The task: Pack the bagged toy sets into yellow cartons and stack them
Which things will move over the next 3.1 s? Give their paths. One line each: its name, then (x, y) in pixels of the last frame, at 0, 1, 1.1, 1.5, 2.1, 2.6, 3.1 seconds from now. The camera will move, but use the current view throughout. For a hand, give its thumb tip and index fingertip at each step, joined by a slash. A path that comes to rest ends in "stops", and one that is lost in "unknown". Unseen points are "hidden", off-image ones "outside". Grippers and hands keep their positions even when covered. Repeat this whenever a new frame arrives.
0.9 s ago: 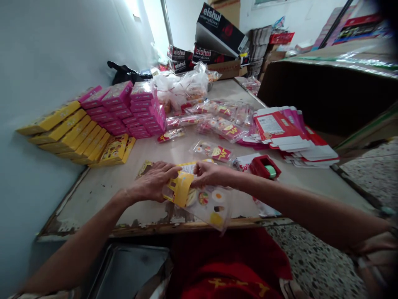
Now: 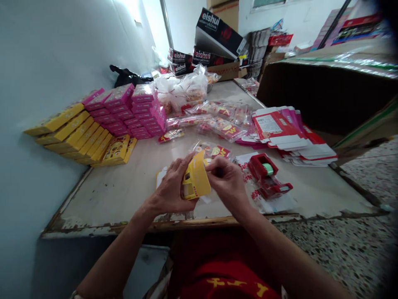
yellow toy carton: (194, 178) (204, 192) (204, 192) (203, 200) (202, 205) (199, 201) (221, 210)
clear bag of toy food: (208, 168) (202, 176) (201, 174) hidden hidden hidden hidden
left hand: (194, 200)/(198, 155) (190, 186)/(192, 184) (190, 182)/(191, 185) (191, 184)/(191, 181) (195, 195)/(192, 190) (190, 201)/(192, 192) (208, 184)/(207, 184)
right hand: (200, 172)/(208, 174) (217, 179)/(213, 178) (216, 176)/(213, 181) (215, 181)/(204, 175) (206, 192)/(203, 185) (212, 194)/(202, 193) (290, 176)/(288, 179)

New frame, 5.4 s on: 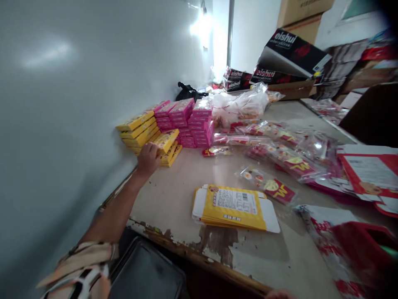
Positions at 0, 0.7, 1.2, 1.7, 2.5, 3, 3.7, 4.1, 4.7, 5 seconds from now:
yellow toy carton: (164, 141) (178, 153) stops
yellow toy carton: (234, 205) (242, 204) (335, 292) (328, 295) outside outside outside outside outside outside
left hand: (159, 154)/(161, 151) (240, 205)/(238, 191) (284, 250)/(269, 240) (273, 256)/(269, 235) (287, 232)/(271, 225) (267, 254)/(254, 231) (279, 244)/(277, 242) (294, 245)/(284, 245) (301, 292)/(286, 273) (297, 250)/(286, 248)

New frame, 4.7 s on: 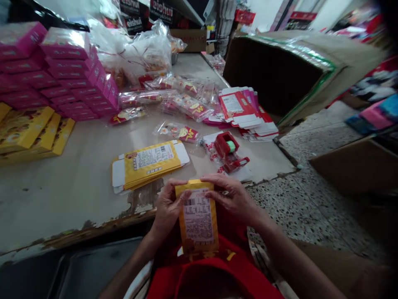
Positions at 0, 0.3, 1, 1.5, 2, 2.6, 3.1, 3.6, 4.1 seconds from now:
yellow toy carton: (198, 218) (195, 203) (211, 207) (210, 213) (206, 219) (49, 196) (65, 186) (56, 164) (112, 153)
clear bag of toy food: (177, 132) (177, 132) (177, 132) (177, 132) (177, 132) (173, 132) (181, 133) (136, 96) (113, 82)
left hand: (191, 190)/(187, 186) (184, 167)/(182, 171) (216, 168)/(212, 172) (230, 167)/(222, 171) (236, 181)/(227, 178) (25, 217)/(18, 207) (57, 202)/(46, 184) (77, 193)/(60, 143) (144, 165)/(80, 131)
right hand: (211, 189)/(205, 177) (243, 154)/(243, 157) (248, 170)/(247, 176) (258, 171)/(259, 176) (240, 177)/(240, 185) (176, 139)/(174, 133) (170, 135)/(175, 128) (114, 95)/(137, 112) (117, 118)/(130, 110)

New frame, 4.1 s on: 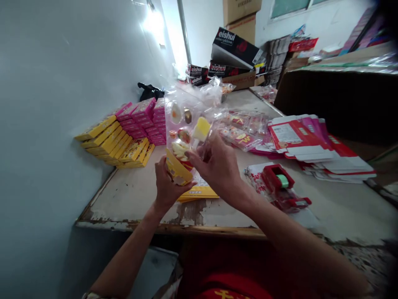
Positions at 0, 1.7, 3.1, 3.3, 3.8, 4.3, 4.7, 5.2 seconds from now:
yellow toy carton: (178, 170) (194, 167) (206, 191) (208, 197) (208, 196) (211, 204) (217, 203) (223, 206)
clear bag of toy food: (188, 129) (207, 146) (211, 180) hidden hidden hidden hidden hidden
left hand: (195, 182)/(166, 155) (207, 182)/(183, 154) (201, 183)/(198, 184) (204, 190)/(199, 177) (203, 189)/(199, 185) (206, 185)/(204, 182) (207, 191)/(207, 188) (211, 189)/(201, 185)
right hand: (191, 151)/(199, 147) (222, 149)/(220, 152) (223, 183)/(222, 191) (227, 186)/(226, 168) (226, 183)/(215, 176) (220, 184)/(217, 179) (228, 188)/(221, 182) (261, 194)/(259, 161)

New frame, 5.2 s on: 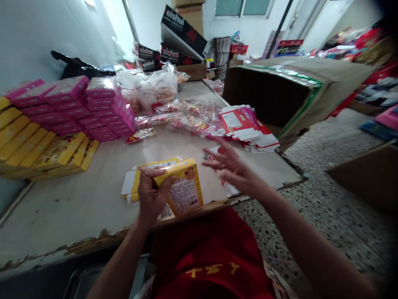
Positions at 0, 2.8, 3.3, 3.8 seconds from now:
yellow toy carton: (183, 189) hidden (57, 146) (57, 146)
yellow toy carton: (137, 178) (137, 178) (154, 165) (188, 187)
right hand: (217, 170)/(213, 141) (183, 203)/(185, 208) (181, 172)/(183, 169) (194, 191)/(197, 190)

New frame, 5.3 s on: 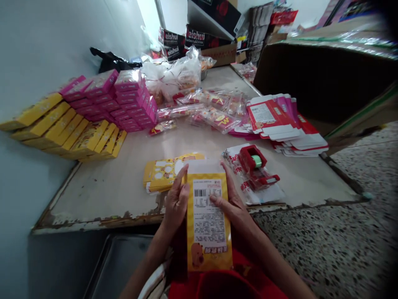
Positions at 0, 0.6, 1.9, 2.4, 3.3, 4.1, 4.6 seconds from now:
yellow toy carton: (208, 220) (197, 219) (205, 212) (218, 220) (234, 222) (229, 235) (217, 246)
left hand: (187, 184)/(187, 170) (183, 180)/(185, 178) (203, 177)/(198, 177) (226, 186)/(224, 186) (269, 192)/(276, 175) (260, 184)/(258, 197) (256, 245)/(253, 213)
right hand: (212, 195)/(216, 168) (203, 177)/(200, 175) (262, 172)/(264, 176) (274, 191)/(276, 198) (276, 185)/(278, 191) (273, 211)/(272, 216) (247, 232)/(251, 207)

